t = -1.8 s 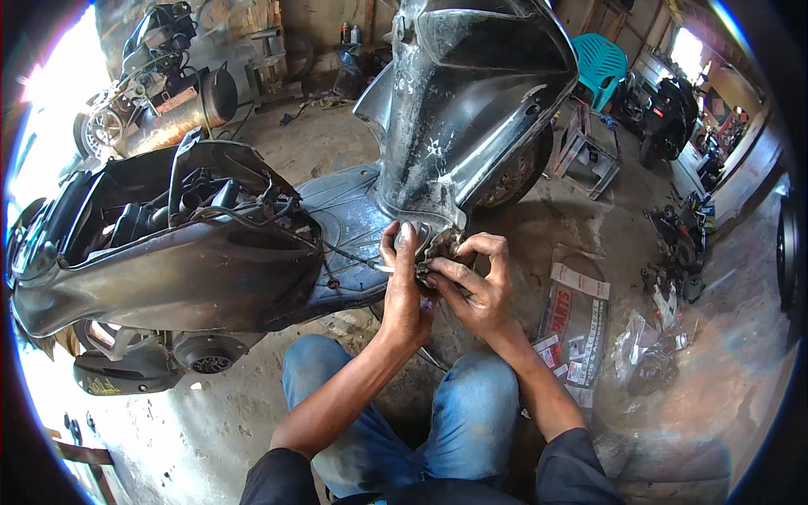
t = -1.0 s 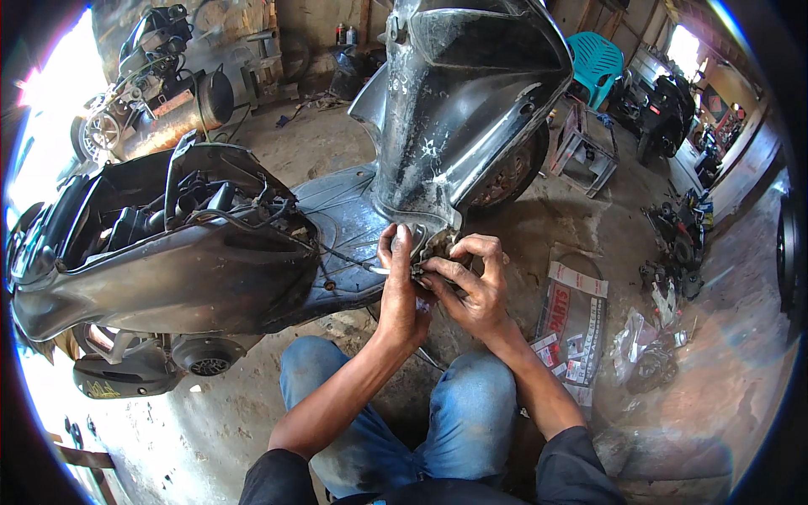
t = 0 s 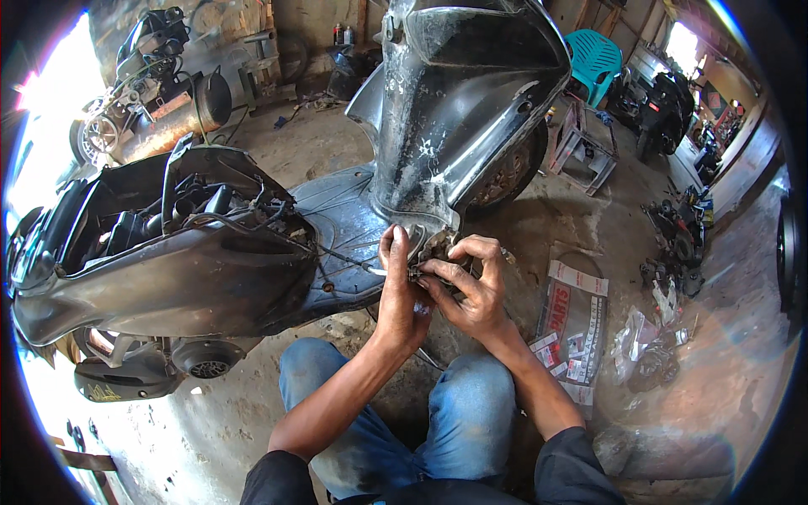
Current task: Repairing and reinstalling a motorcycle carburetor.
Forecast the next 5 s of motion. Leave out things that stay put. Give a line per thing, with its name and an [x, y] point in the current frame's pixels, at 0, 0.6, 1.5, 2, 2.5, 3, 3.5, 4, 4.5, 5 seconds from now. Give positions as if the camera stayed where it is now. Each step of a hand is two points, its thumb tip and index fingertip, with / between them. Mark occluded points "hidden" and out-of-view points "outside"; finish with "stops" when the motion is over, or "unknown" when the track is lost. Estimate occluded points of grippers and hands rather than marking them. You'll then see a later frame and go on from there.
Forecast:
metal carburetor: [431, 256] [432, 258] [433, 258] [433, 257] [431, 254] [430, 260] [433, 262] [434, 272] [419, 272] [418, 273]
black throttle cable with metal end: [352, 263] [354, 262] [353, 263] [354, 262] [353, 262] [348, 263] [350, 265] [352, 258] [339, 275] [337, 271]
left hand: [388, 237]/[429, 237] [388, 237]/[432, 238] [391, 237]/[433, 237] [391, 236]/[429, 232] [387, 232]/[420, 225] [396, 239]/[395, 228] [415, 242]/[398, 238] [391, 245]/[416, 240] [366, 256]/[409, 247] [364, 249]/[405, 246]
right hand: [425, 283]/[429, 267] [427, 283]/[429, 266] [426, 283]/[430, 266] [427, 283]/[429, 267] [430, 281]/[432, 262] [423, 283]/[427, 263] [427, 284]/[429, 264] [422, 299]/[432, 245] [406, 300]/[402, 283] [403, 299]/[407, 281]

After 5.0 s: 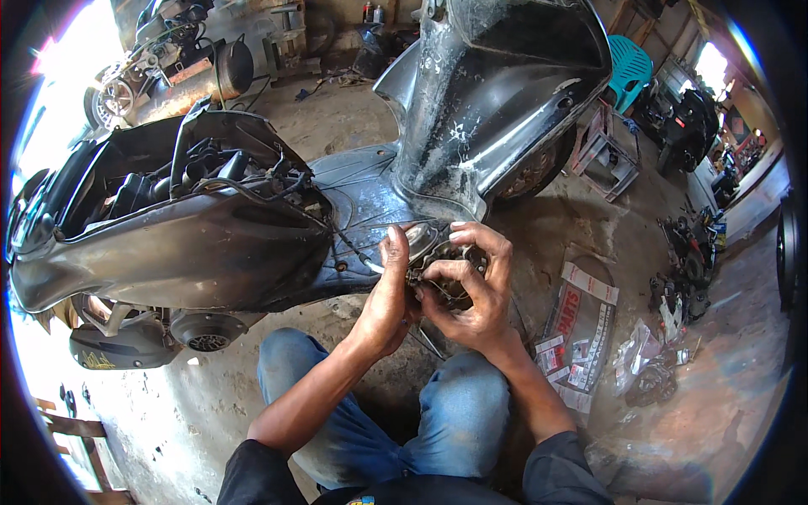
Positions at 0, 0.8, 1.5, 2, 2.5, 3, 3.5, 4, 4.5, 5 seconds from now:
black throttle cable with metal end: [356, 251] [354, 251] [352, 251] [351, 251] [352, 251] [351, 245] [387, 241] [384, 249] [388, 254] [393, 262]
left hand: [389, 231]/[430, 232] [386, 231]/[428, 233] [387, 232]/[430, 237] [383, 230]/[434, 236] [382, 229]/[435, 234] [372, 225]/[423, 225] [395, 260]/[384, 229] [405, 249]/[397, 257] [419, 272]/[411, 244] [431, 290]/[429, 235]
right hand: [425, 287]/[432, 269] [428, 286]/[435, 266] [423, 287]/[429, 269] [423, 289]/[430, 268] [424, 285]/[429, 270] [417, 302]/[446, 220] [425, 286]/[459, 223] [425, 280]/[452, 227] [424, 283]/[446, 228] [424, 291]/[447, 227]

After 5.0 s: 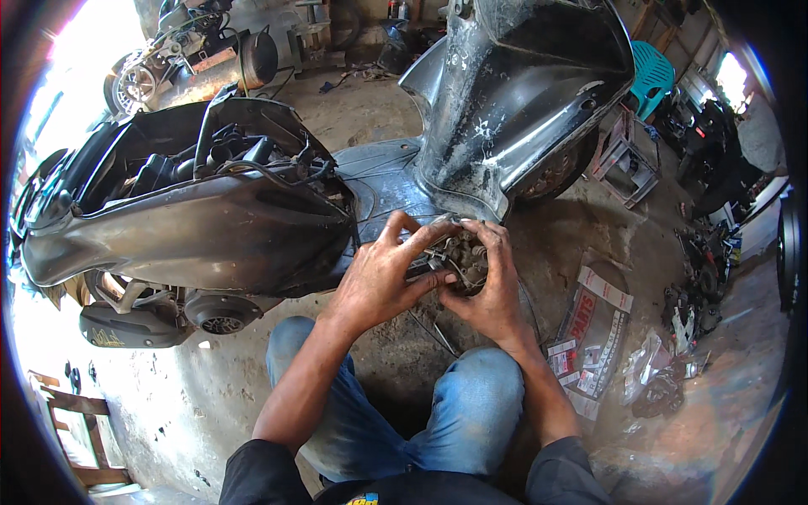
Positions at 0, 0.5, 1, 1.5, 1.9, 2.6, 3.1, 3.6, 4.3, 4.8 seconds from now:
black throttle cable with metal end: [414, 252] [416, 255] [428, 257] [433, 256] stops
left hand: [451, 283]/[452, 227] [427, 270]/[445, 225] stops
right hand: [443, 283]/[469, 220] [441, 284]/[456, 232] [447, 269]/[453, 252] [456, 258]/[456, 247] [453, 264]/[454, 250] [457, 265]/[458, 250] [451, 274]/[458, 258] stops

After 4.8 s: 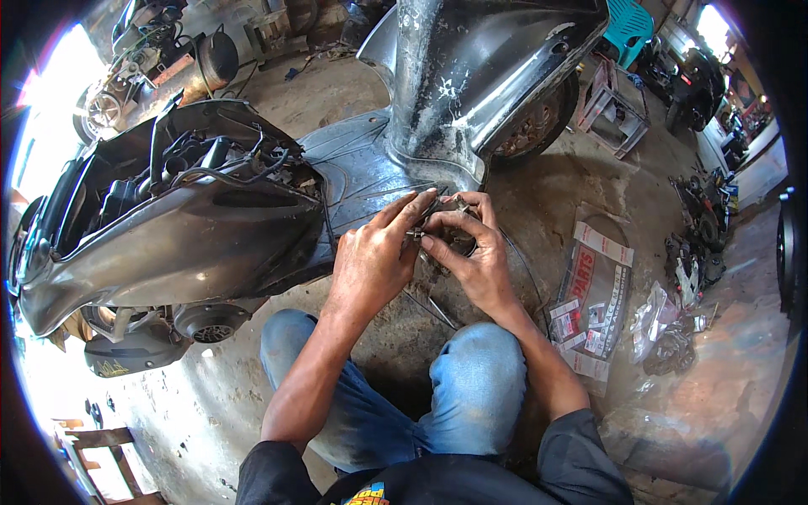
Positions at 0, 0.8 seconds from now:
metal carburetor: [443, 232] [424, 231]
black throttle cable with metal end: [410, 235] [355, 238]
left hand: [409, 246]/[431, 189] [377, 215]/[429, 203]
right hand: [425, 247]/[432, 226] [422, 258]/[415, 227]

